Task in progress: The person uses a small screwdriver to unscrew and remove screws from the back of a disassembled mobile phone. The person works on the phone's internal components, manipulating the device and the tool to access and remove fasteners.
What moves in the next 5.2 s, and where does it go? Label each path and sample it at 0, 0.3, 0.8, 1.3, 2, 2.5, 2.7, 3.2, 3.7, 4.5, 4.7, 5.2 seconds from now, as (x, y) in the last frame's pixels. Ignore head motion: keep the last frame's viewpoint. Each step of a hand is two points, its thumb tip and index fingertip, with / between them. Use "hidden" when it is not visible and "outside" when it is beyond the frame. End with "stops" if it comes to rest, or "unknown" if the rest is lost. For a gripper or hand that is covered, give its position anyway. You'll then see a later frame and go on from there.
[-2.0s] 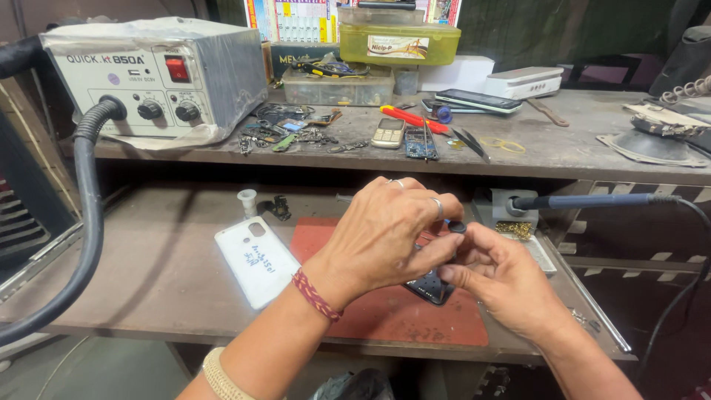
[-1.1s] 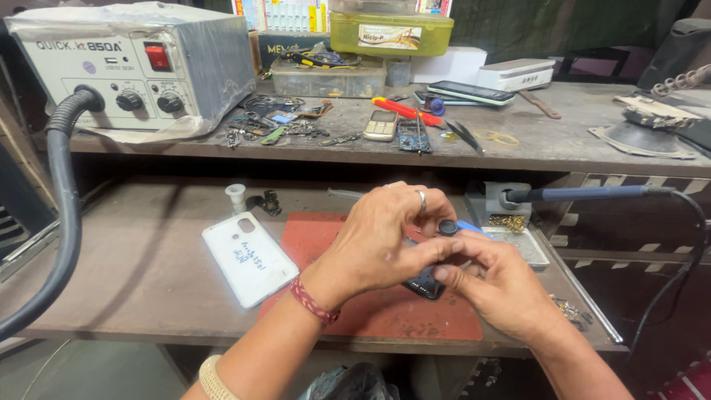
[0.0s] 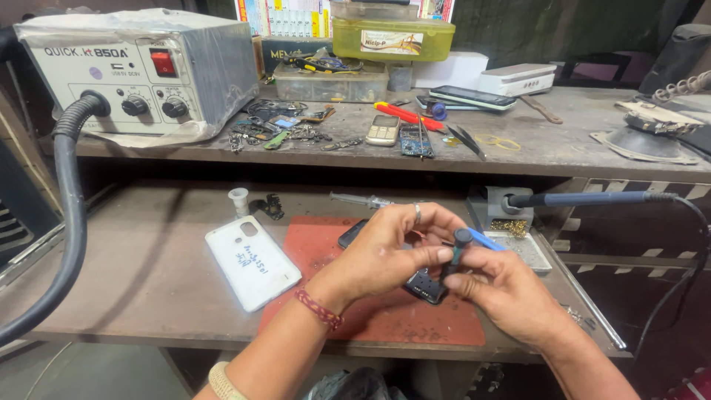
small black and teal screwdriver: (455, 257) (456, 257) (451, 252) (455, 255) (452, 244) (451, 243) (440, 249) (449, 249) (453, 249) (465, 235) (468, 235) (474, 229)
black smartphone with its back cover off: (411, 276) (411, 276) (411, 276) (411, 276) (411, 276) (411, 276) (411, 276) (411, 276) (411, 276) (411, 276) (411, 270) (409, 261)
left hand: (451, 252)/(466, 232) (456, 262)/(481, 251) (459, 270)/(442, 252) (458, 260)/(469, 254) (458, 261)/(448, 235) (461, 262)/(436, 245) (460, 261)/(421, 248) (453, 267)/(435, 253) (451, 265)/(460, 247) (438, 261)/(437, 226) (409, 293)/(433, 251) (407, 295)/(439, 244)
right hand: (448, 285)/(436, 278) (448, 286)/(433, 275) (439, 288)/(434, 282) (454, 285)/(438, 277) (443, 282)/(435, 272) (448, 291)/(436, 281) (432, 284)/(435, 283) (450, 282)/(439, 272) (447, 282)/(431, 256) (457, 259)/(447, 248) (458, 253)/(450, 245) (461, 250)/(458, 242)

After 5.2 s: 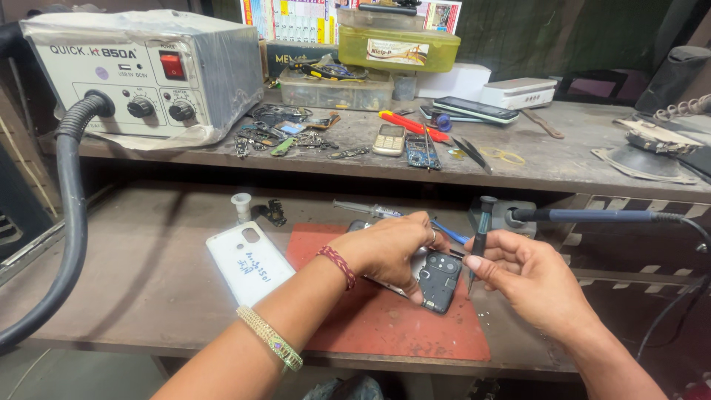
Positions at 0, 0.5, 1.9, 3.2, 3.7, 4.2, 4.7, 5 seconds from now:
small black and teal screwdriver: (480, 238) (497, 221) (469, 244) (447, 253) (459, 259) (456, 247) (455, 257) (460, 254)
black smartphone with its back cover off: (418, 270) (412, 248) (414, 253) (411, 272) (405, 269) stops
left hand: (411, 303)/(444, 252) (408, 261)/(438, 250) (428, 272)/(460, 236) (427, 270)/(446, 247) (470, 257)/(472, 248) (470, 266)/(443, 251) (454, 261)/(472, 264) (452, 262)/(446, 264)
right hand: (468, 258)/(464, 251) (483, 244)/(480, 233) (455, 265)/(453, 259) (440, 278)/(431, 261) (449, 286)/(437, 276) (444, 281)/(443, 282) (450, 282)/(439, 266) (442, 288)/(434, 278)

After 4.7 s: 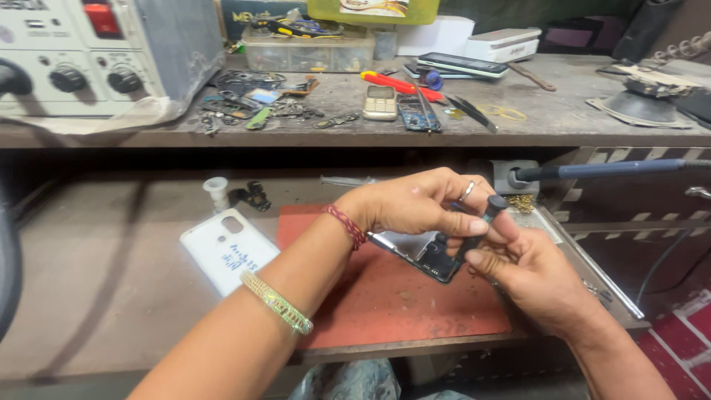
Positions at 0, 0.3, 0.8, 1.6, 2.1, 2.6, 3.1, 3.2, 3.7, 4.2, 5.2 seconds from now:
small black and teal screwdriver: (478, 230) (482, 226) (468, 211) (469, 218) (456, 212) (463, 227) (474, 216) (468, 217) (463, 215) (475, 223) (477, 223)
left hand: (484, 236)/(503, 238) (478, 236)/(470, 238) (474, 234)/(461, 214) (476, 241)/(452, 221) (464, 239)/(458, 212) (455, 249)/(459, 230) (464, 242)/(450, 220) (459, 230)/(480, 201) (473, 249)/(468, 225) (461, 234)/(468, 223) (475, 243)/(485, 230)
right hand: (469, 256)/(455, 240) (462, 263)/(450, 254) (464, 245)/(454, 233) (459, 251)/(452, 248) (457, 255)/(442, 245) (464, 254)/(460, 260) (458, 253)/(447, 243) (460, 255)/(448, 245) (459, 257)/(451, 253) (466, 251)/(452, 247) (470, 252)/(463, 255)

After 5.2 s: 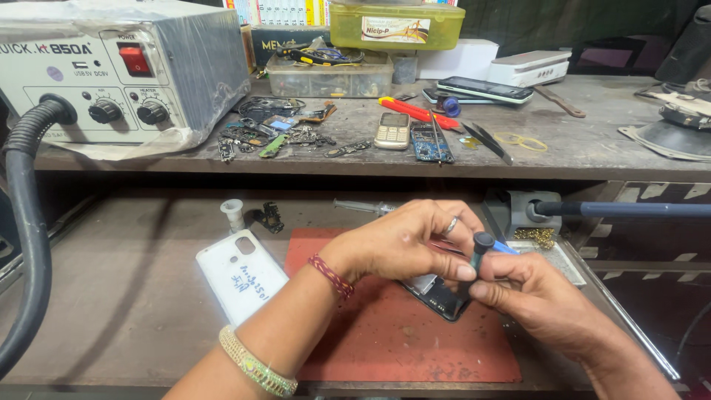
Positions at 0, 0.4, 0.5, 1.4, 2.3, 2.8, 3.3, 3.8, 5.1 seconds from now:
small black and teal screwdriver: (475, 261) (473, 257) (478, 256) (473, 261) (467, 268) (479, 261) (473, 263) (491, 238) (520, 207)
left hand: (469, 284)/(480, 270) (482, 283)/(458, 266) (476, 277)/(471, 261) (488, 279)/(462, 268) (478, 273)/(487, 260) (500, 276)/(489, 247) (486, 282)/(494, 259) (450, 247)/(463, 242) (433, 230)/(444, 220)
right hand: (470, 290)/(464, 292) (460, 297)/(449, 289) (466, 296)/(452, 284) (472, 297)/(447, 292) (470, 299)/(450, 296) (471, 300)/(461, 295) (473, 303)/(459, 295) (482, 260)/(469, 251) (507, 208)/(495, 213)

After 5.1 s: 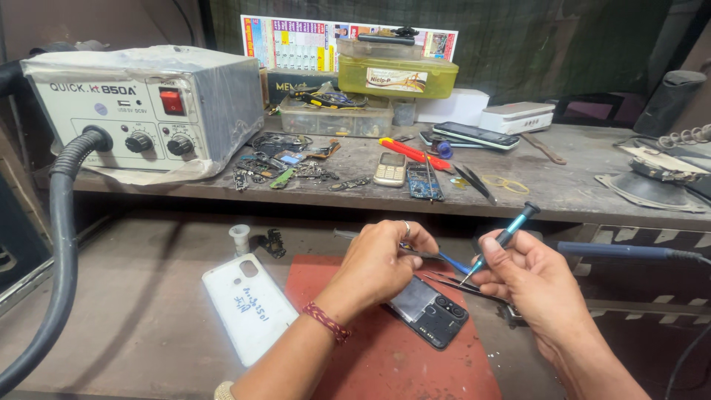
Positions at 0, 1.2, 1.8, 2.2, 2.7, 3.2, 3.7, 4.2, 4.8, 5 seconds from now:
small black and teal screwdriver: (501, 240) (485, 284) (472, 291) (471, 292) (470, 292) (472, 293) (462, 284) (463, 296) (474, 293) (472, 296)
black smartphone with its back cover off: (417, 302) (426, 312) (424, 313) (425, 312) (426, 312) (389, 286) stops
left hand: (422, 258)/(433, 249) (416, 340)/(460, 300) (419, 338)/(454, 290) (420, 339)/(452, 293) (419, 338)/(451, 292) (472, 300)/(480, 287) (465, 300)/(447, 281) (479, 304)/(506, 291) (493, 318)/(454, 296) (478, 291)/(489, 288)
right hand: (489, 241)/(480, 245) (477, 293)/(466, 284) (464, 311)/(453, 297) (462, 312)/(452, 299) (462, 317)/(452, 305) (462, 323)/(451, 312) (447, 321)/(445, 311) (457, 318)/(444, 299) (465, 323)/(467, 323) (462, 322)/(447, 311)

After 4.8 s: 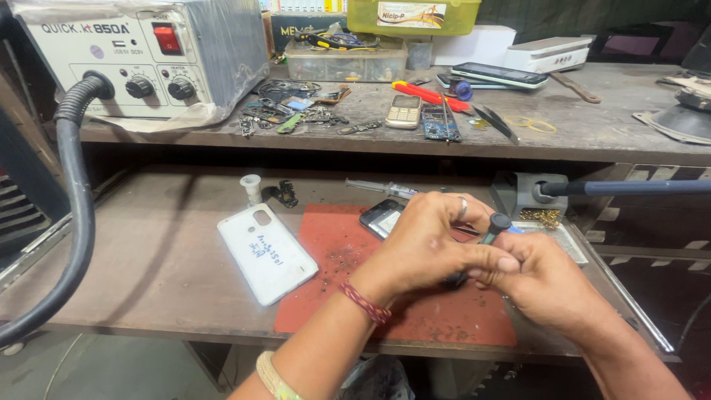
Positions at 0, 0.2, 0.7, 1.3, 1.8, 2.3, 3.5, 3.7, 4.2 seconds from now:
small black and teal screwdriver: (488, 240) (486, 242) (474, 239) (479, 245) (485, 240) (475, 238) (480, 236) (466, 232) (475, 236)
left hand: (507, 262)/(466, 242) (492, 234)/(505, 231) (486, 260)/(465, 228) (487, 237)/(503, 245) (501, 266)/(468, 245) (491, 250)/(500, 227) (494, 256)/(464, 234) (493, 253)/(489, 233) (480, 255)/(468, 253)
right hand: (477, 271)/(479, 271) (474, 269)/(459, 259) (471, 278)/(466, 271) (477, 270)/(460, 246) (470, 280)/(467, 279) (471, 272)/(463, 263) (470, 270)/(469, 273) (465, 265)/(458, 268) (474, 264)/(480, 270)

